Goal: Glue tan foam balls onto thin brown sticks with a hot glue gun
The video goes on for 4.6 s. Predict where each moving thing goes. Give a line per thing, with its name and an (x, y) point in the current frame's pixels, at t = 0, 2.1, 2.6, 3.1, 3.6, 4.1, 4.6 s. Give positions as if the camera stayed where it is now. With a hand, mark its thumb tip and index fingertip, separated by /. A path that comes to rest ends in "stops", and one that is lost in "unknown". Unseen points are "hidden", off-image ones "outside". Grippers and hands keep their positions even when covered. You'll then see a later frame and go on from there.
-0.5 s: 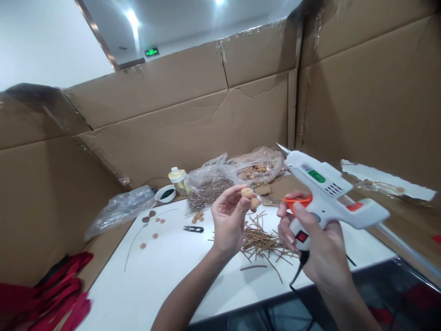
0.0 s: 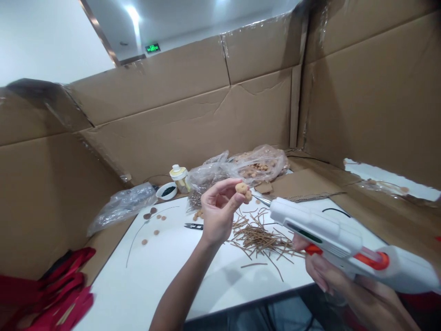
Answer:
white hot glue gun: (338, 244) hidden (310, 199) (314, 202) (303, 200) (306, 205) (306, 205)
left hand: (245, 196)/(239, 182) (241, 195)/(237, 181) (240, 189)/(234, 177) (241, 192)/(236, 179) (240, 191)/(234, 179) stops

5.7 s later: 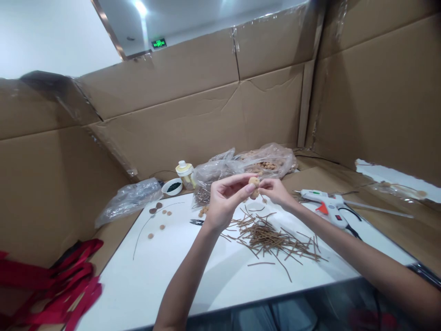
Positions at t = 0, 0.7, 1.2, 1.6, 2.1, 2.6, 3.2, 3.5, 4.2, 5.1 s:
tan foam ball: (254, 182) (255, 187) (258, 189) (259, 192) (259, 191) (261, 192) (261, 192) (260, 191) (286, 159) (341, 222)
tan foam ball: (254, 194) (255, 199) (257, 201) (258, 202) (260, 202) (262, 202) (262, 203) (261, 201) (267, 205) (268, 204)
thin brown stick: (265, 190) (264, 185) (265, 187) (276, 192) (293, 201) (294, 201) (276, 193) (280, 195) (290, 181) (301, 208)
left hand: (256, 188)/(255, 177) (259, 193)/(259, 181) (263, 197)/(264, 185) (263, 198)/(264, 186) (263, 197)/(262, 185) (264, 199)/(266, 188) (264, 199)/(266, 187) (261, 196)/(261, 184) (268, 197)/(267, 181) (269, 197)/(265, 194)
right hand: (253, 187)/(255, 190) (274, 183)/(267, 188) (284, 190)/(268, 196) (281, 194)/(265, 193) (277, 195)/(270, 199) (282, 199)/(272, 205) (285, 199)/(277, 198) (294, 212)/(292, 214) (279, 197)/(281, 199) (276, 204)/(275, 204)

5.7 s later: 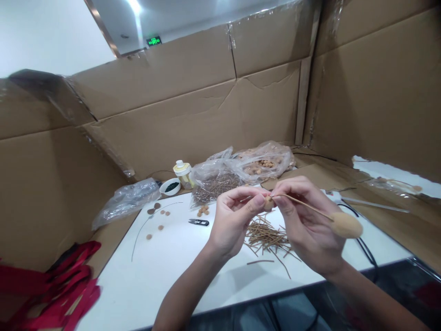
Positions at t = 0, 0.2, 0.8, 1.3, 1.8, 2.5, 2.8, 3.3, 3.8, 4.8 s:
tan foam ball: (346, 225) (345, 230) (348, 196) (344, 214) (341, 229) (309, 217) (303, 205) (303, 204) (307, 204) hidden
tan foam ball: (267, 202) (267, 202) (266, 199) (266, 196) (262, 202) (251, 190) (249, 188) (250, 195) (257, 211) hidden
thin brown stick: (302, 203) (301, 205) (305, 191) (304, 194) (300, 206) (279, 195) (277, 192) (278, 202) (286, 223) hidden
left hand: (270, 197)/(266, 198) (269, 197)/(266, 197) (272, 201)/(269, 190) (267, 200)/(267, 190) (264, 203)/(269, 197) (255, 190)/(257, 188) (250, 189)/(255, 186) (252, 197)/(259, 192) (261, 204)/(269, 209) (248, 185)/(249, 163)
right hand: (274, 198)/(275, 202) (274, 198)/(275, 202) (277, 194)/(276, 198) (274, 194)/(273, 196) (270, 203)/(272, 206) (318, 220)/(302, 201) (306, 205)/(298, 199) (300, 207)/(299, 198) (305, 208)/(306, 211) (330, 236)/(322, 230)

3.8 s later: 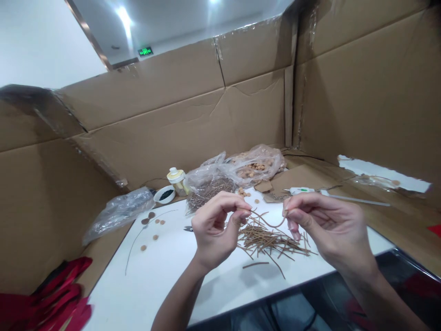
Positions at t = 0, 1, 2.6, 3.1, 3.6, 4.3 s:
left hand: (246, 208)/(253, 212) (236, 190)/(238, 168) unknown
right hand: (286, 209)/(287, 212) (317, 234)/(311, 229) unknown

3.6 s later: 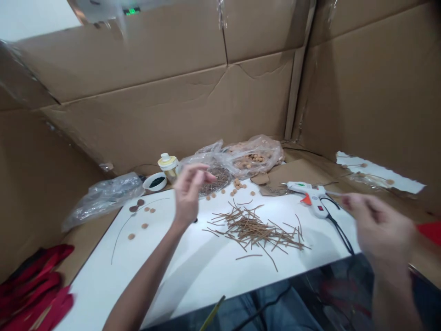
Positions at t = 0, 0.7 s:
left hand: (200, 172)/(206, 168) (236, 191)/(234, 186)
right hand: (352, 205)/(347, 203) (308, 201)/(313, 203)

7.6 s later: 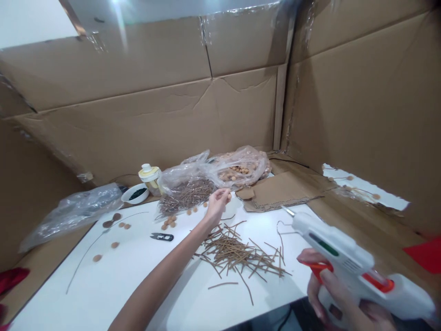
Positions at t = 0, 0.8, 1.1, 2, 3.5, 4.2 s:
white hot glue gun: (345, 262) hidden hidden (264, 305) (313, 289) (297, 220)
tan foam ball: hidden (237, 213) (235, 215) (201, 200) (202, 200) (209, 192)
tan foam ball: hidden (242, 225) (241, 225) (206, 211) (204, 212) (209, 202)
left hand: (232, 190)/(231, 193) (239, 216)/(237, 210) (237, 218)/(233, 212) (202, 202)/(206, 201) (207, 205)/(205, 200) (208, 198)/(208, 192)
right hand: (316, 265)/(302, 255) (243, 228)/(250, 226) (243, 227)/(251, 225) (254, 282)/(260, 280) (294, 287)/(295, 293) (292, 210)/(308, 224)

